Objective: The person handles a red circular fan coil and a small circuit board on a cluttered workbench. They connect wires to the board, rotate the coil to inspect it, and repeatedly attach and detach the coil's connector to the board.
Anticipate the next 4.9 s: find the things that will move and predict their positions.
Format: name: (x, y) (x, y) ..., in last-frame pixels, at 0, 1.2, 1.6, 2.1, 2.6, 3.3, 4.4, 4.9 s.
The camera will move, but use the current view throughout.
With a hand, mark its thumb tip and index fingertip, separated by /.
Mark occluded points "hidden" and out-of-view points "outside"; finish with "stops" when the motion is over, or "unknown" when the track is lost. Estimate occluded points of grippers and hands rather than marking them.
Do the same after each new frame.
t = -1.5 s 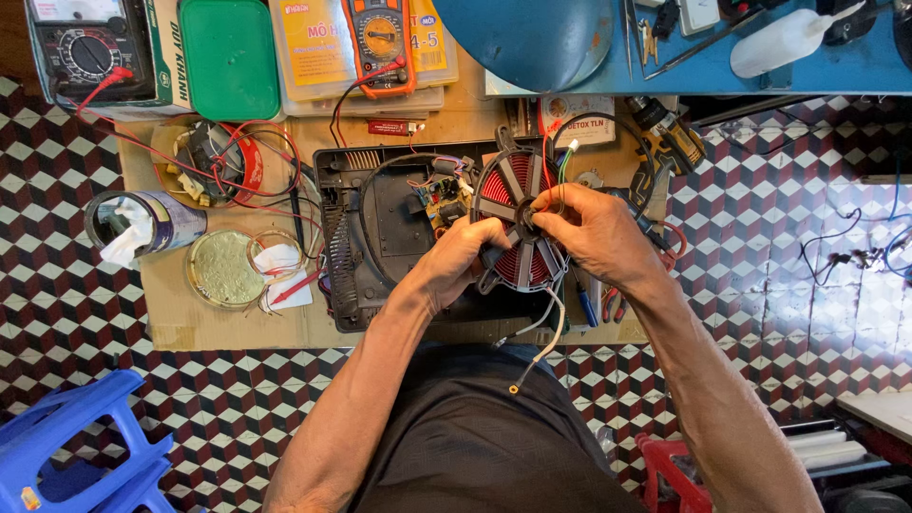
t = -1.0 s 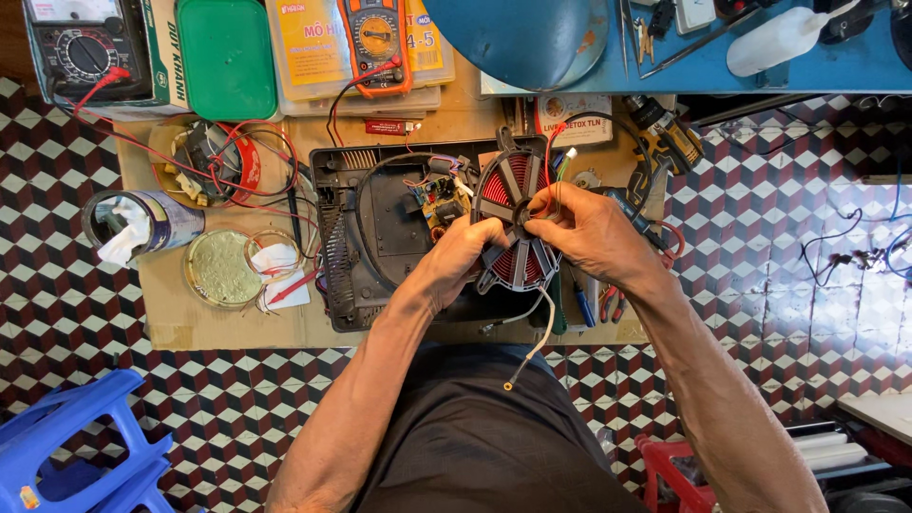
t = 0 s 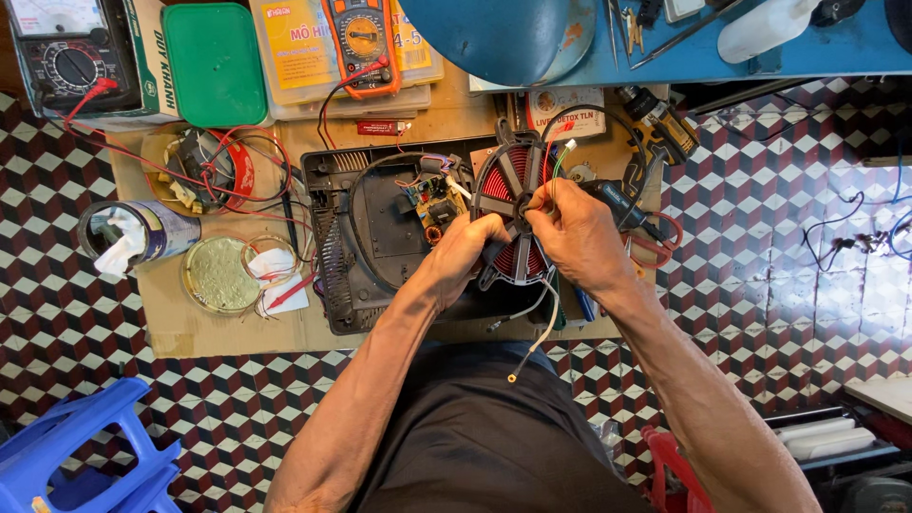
round red induction coil: (516, 217) (584, 197) (593, 195) (603, 200) (608, 204) (552, 204) (507, 192) (506, 192)
small sensor with red and green wires: (524, 212) hidden (575, 194) (580, 198) (589, 202) (555, 203) (512, 184) (512, 193)
left hand: (503, 233)/(503, 241) (598, 272)/(561, 163) (615, 284)/(552, 149) (629, 306)/(574, 159) (638, 317)/(585, 155) (492, 194)/(513, 192) (473, 177)/(492, 182) (488, 204)/(504, 201)
right hand: (530, 215)/(538, 206) (614, 219)/(590, 198) (629, 214)/(609, 193) (644, 215)/(619, 206) (637, 207)/(614, 197) (605, 201)/(588, 190) (574, 190)/(559, 179) (507, 212)/(523, 178)

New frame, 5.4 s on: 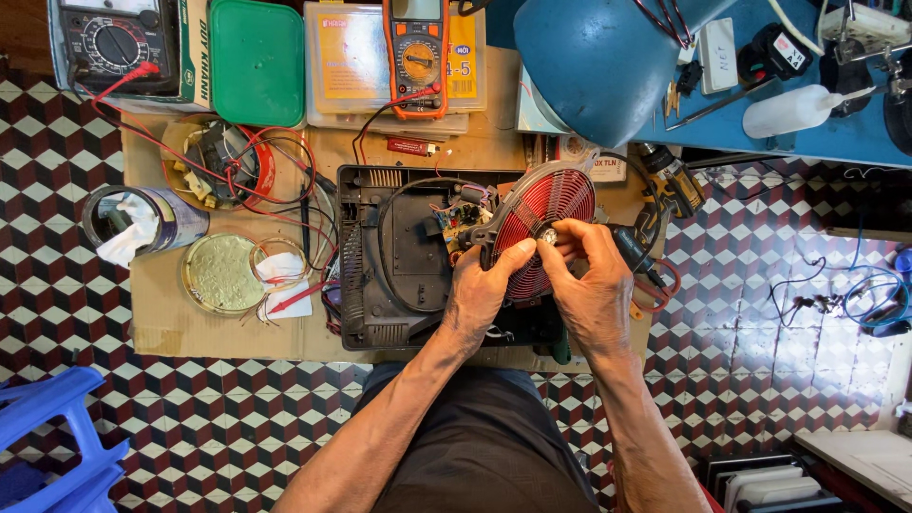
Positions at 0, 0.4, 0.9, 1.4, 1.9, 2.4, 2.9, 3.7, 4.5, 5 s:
round red induction coil: (542, 234) (546, 237) (543, 228) (511, 206) (512, 205) (509, 211) (521, 229) (526, 231) (512, 229) (532, 216)
small sensor with red and green wires: (549, 237) (553, 244) (553, 235) (517, 209) (518, 205) (513, 216) (522, 235) (525, 236) (507, 232) (523, 218)
left hand: (523, 245)/(532, 244) (530, 248)/(539, 251) (524, 261)/(529, 242) (478, 252)/(490, 247) (484, 253)/(494, 246) (480, 235)/(488, 218) (498, 237)/(502, 225) (504, 232)/(509, 224) (484, 216)/(494, 213) (519, 215)/(439, 149)
right hand: (541, 246)/(556, 224) (549, 243)/(560, 232) (542, 242)/(563, 227) (507, 213)/(524, 204) (512, 209)/(524, 200) (554, 218)/(587, 194) (533, 232)/(560, 200) (531, 235)/(560, 210) (548, 243)/(526, 236) (581, 233)/(553, 215)

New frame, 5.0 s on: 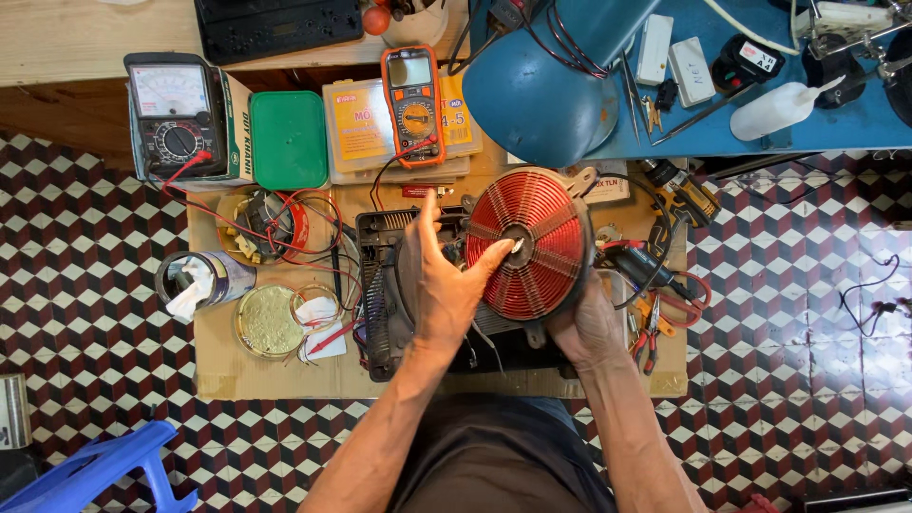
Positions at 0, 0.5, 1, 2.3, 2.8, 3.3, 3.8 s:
round red induction coil: (526, 244) (477, 245) (482, 247) (510, 252) (517, 250) (516, 254) (520, 257)
small sensor with red and green wires: (517, 247) (517, 256) (536, 257) (521, 257) stops
left hand: (505, 244)/(429, 195) (446, 266)/(481, 250) (455, 271)/(471, 274) (496, 278)/(509, 272) (505, 280)/(515, 273) stops
right hand: (572, 255)/(546, 241) (541, 251)/(520, 228) (567, 254)/(548, 245) (534, 268)/(534, 257) (525, 275)/(528, 259) (523, 268)/(528, 247) (528, 264)/(530, 250)

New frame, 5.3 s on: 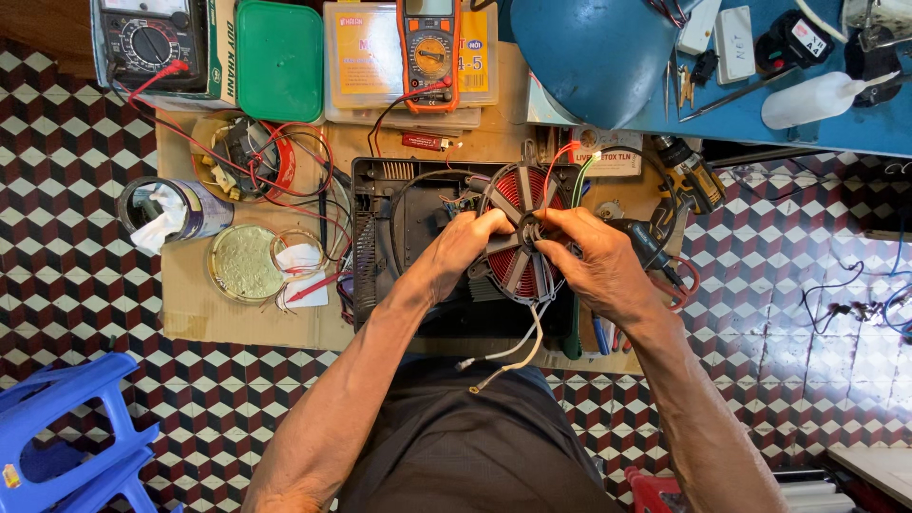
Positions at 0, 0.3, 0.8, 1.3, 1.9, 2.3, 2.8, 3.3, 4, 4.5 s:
round red induction coil: (524, 232) (523, 234) (523, 226) (514, 234) (517, 234) (493, 250) (488, 250) (486, 246) (499, 232) (501, 236)
small sensor with red and green wires: (534, 228) (534, 233) (535, 223) (523, 229) (524, 223) (503, 231) (494, 233) (489, 228) (500, 215) (501, 224)
left hand: (502, 222)/(501, 250) (504, 231)/(504, 247) (502, 220)/(506, 245) (493, 212)/(507, 215) (506, 226)/(516, 222) (470, 244)/(481, 243) (463, 242)/(471, 239) (460, 239)/(468, 236) (478, 232)/(481, 222) (489, 248)/(495, 246)
right hand: (542, 247)/(541, 216) (540, 246)/(539, 227) (537, 238)/(543, 212) (534, 240)/(527, 217) (533, 240)/(522, 216) (510, 247)/(511, 187) (509, 231)/(495, 220) (519, 223)/(485, 213) (525, 214)/(507, 210) (519, 226)/(515, 227)

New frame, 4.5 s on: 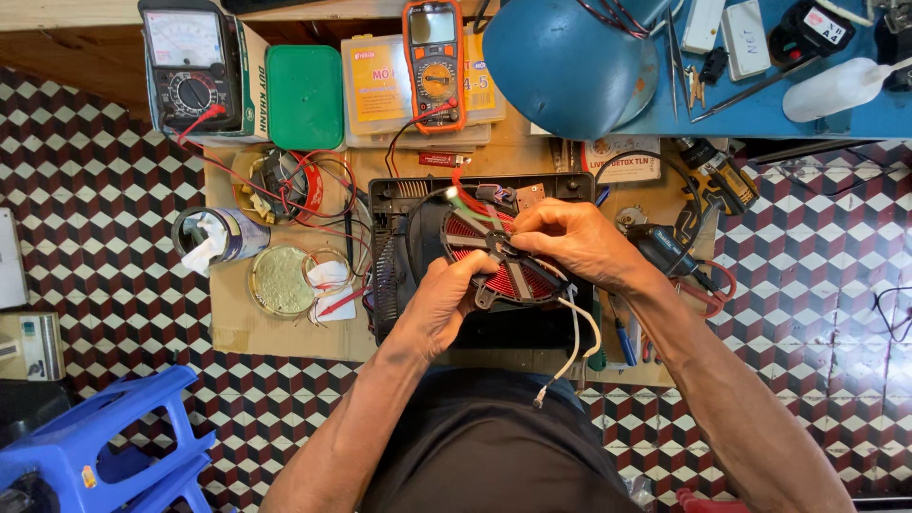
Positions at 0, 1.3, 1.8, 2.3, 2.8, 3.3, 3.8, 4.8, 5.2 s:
round red induction coil: (502, 251) (487, 247) (487, 247) (486, 247) (484, 243) (481, 239) (480, 239) (436, 236) (432, 262)
small sensor with red and green wires: (502, 239) (499, 239) (500, 239) (503, 239) (510, 235) (515, 233) (514, 234) (617, 326) (519, 301)
left hand: (489, 262)/(496, 260) (482, 280)/(493, 278) (484, 278)/(494, 272) (484, 279)/(493, 271) (477, 278)/(487, 269) (473, 276)/(486, 264) (472, 275)/(484, 262) (387, 230)/(419, 228) (412, 257)/(436, 272)
right hand: (518, 241)/(515, 241) (509, 253)/(506, 222) (514, 249)/(508, 220) (518, 245)/(510, 223) (524, 243)/(516, 222) (530, 242)/(520, 222) (527, 247)/(521, 228) (629, 294)/(595, 295) (526, 316)/(514, 301)

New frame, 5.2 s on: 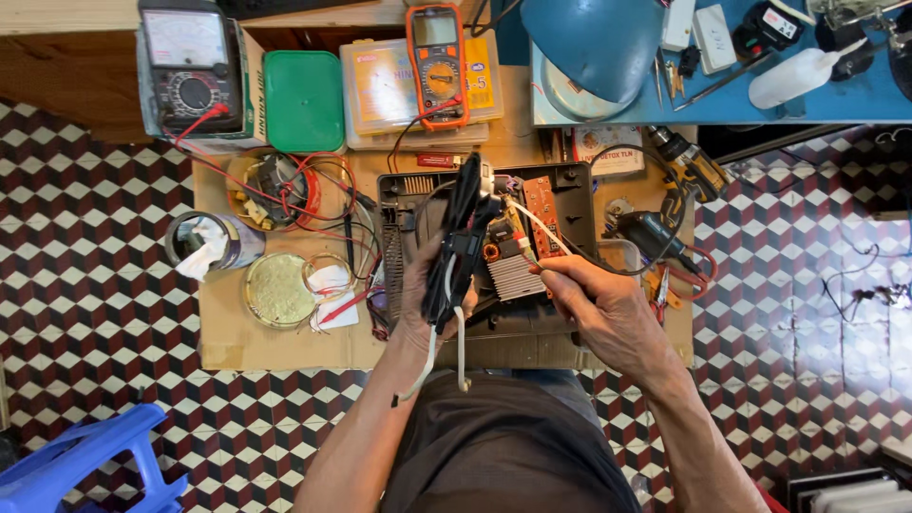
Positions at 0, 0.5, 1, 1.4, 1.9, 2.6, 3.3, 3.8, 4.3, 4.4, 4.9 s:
round red induction coil: (457, 239) (433, 227) (470, 259) (540, 248) (559, 250) (555, 242) (543, 203) (541, 190) (541, 186) stops
small sensor with red and green wires: (544, 269) (495, 256) (455, 248) (531, 238) (551, 234) (551, 235) (554, 201) (560, 198) (543, 200) stops
left hand: (436, 236)/(463, 247) (441, 246)/(456, 229) (441, 262)/(476, 272) (491, 256)/(511, 249) (514, 260)/(540, 245) (524, 256)/(538, 250) (522, 219)/(533, 220) (520, 206)/(532, 207) (522, 203)/(532, 203) (518, 205)/(529, 207) (515, 204)/(522, 204)
right hand: (554, 281)/(538, 272) (520, 274)/(510, 257) (507, 267)/(506, 254) (565, 272)/(550, 258) (560, 276)/(557, 262) (657, 270)/(639, 266) (573, 191)/(568, 191) (604, 236)/(625, 199) (546, 202)/(551, 182) (545, 207)/(551, 181) (549, 202)/(554, 191)

